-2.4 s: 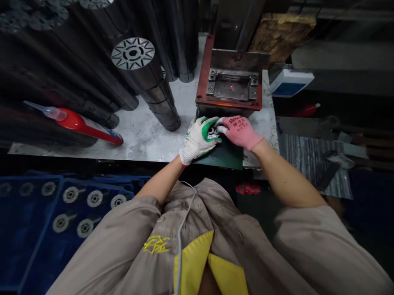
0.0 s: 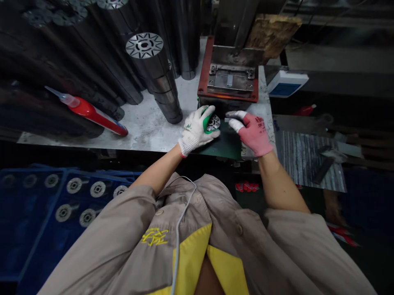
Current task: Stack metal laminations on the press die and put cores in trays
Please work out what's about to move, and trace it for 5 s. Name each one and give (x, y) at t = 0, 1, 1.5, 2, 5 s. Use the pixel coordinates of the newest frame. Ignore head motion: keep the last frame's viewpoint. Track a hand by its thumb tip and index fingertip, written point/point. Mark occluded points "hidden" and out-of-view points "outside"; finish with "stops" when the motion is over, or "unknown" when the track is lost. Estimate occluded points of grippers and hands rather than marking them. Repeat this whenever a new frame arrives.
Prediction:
black-handled hammer: (326, 165) (326, 165) (326, 165) (326, 165) (308, 124)
left hand: (221, 135)/(216, 111) (221, 126)/(217, 113) (224, 133)/(217, 113) (222, 133)/(217, 114) (223, 128)/(217, 125)
right hand: (229, 121)/(222, 116) (217, 90)/(231, 87) (215, 122)/(217, 123) (224, 99)/(226, 97) (280, 171)/(280, 142)

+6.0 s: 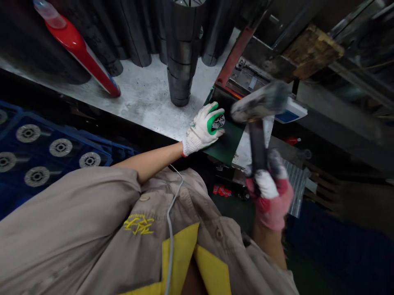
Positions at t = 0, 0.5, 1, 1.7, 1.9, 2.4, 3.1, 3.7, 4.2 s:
black-handled hammer: (257, 127) (286, 134) (291, 141) (302, 156) stops
left hand: (226, 130)/(222, 112) (222, 136)/(221, 108) (222, 136)/(222, 110) (224, 133)/(219, 108) (223, 132)/(220, 108) (220, 132)/(221, 110) (222, 132)/(221, 109) (222, 122)/(222, 109) (225, 133)/(222, 111)
right hand: (254, 170)/(262, 154) (269, 177)/(281, 165) unknown

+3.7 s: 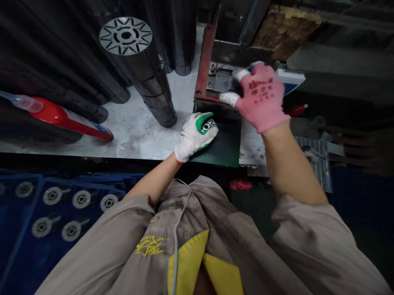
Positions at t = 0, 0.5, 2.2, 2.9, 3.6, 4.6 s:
left hand: (215, 129)/(211, 116) (221, 139)/(212, 117) (220, 139)/(213, 116) (219, 139)/(212, 116) (216, 131)/(213, 117) (218, 127)/(217, 117)
right hand: (218, 96)/(233, 89) (216, 129)/(212, 129) (215, 126)/(213, 127) (216, 122)/(214, 120) (218, 93)/(233, 90) (220, 93)/(234, 87)

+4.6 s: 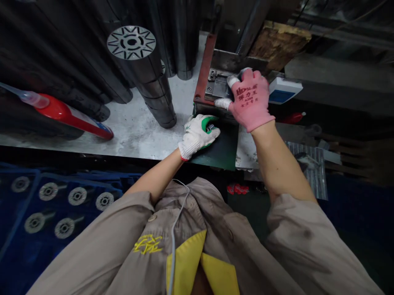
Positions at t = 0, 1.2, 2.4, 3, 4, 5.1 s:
slotted cylindrical rotor core: (209, 129) (207, 134) (212, 134) (214, 143) (228, 145) (91, 217)
left hand: (217, 130)/(217, 120) (214, 142)/(218, 123) unknown
right hand: (220, 97)/(234, 91) (210, 131)/(208, 138) (204, 146)/(212, 118) (234, 137)/(233, 129) unknown

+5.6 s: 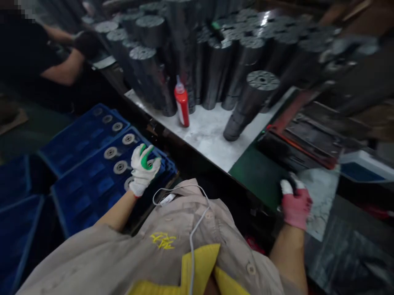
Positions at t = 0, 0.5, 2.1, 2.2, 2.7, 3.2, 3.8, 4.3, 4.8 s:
slotted cylindrical rotor core: (260, 85) (266, 80) (262, 160) stops
left hand: (162, 161)/(154, 148) (286, 95)/(284, 65) (272, 171)/(271, 150) (269, 169)/(272, 151) (274, 172)/(272, 149) (265, 170)/(271, 150) (275, 175)/(269, 161) (272, 171)/(271, 148) (272, 173)/(273, 151)
right hand: (284, 181)/(284, 176) (285, 181)/(280, 175) (284, 154)/(277, 152) (271, 162)/(265, 162) (296, 136)/(307, 142) (288, 145)/(287, 143) (302, 150)/(295, 140) (272, 158)/(267, 160) (297, 133)/(305, 138)

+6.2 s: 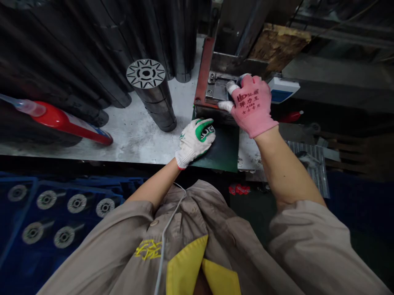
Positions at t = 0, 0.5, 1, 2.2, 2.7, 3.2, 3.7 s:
left hand: (213, 135)/(210, 122) (220, 141)/(209, 120) (216, 140)/(211, 122) (219, 141)/(209, 120) (217, 144)/(212, 123) (216, 137)/(213, 123) (218, 143)/(210, 121)

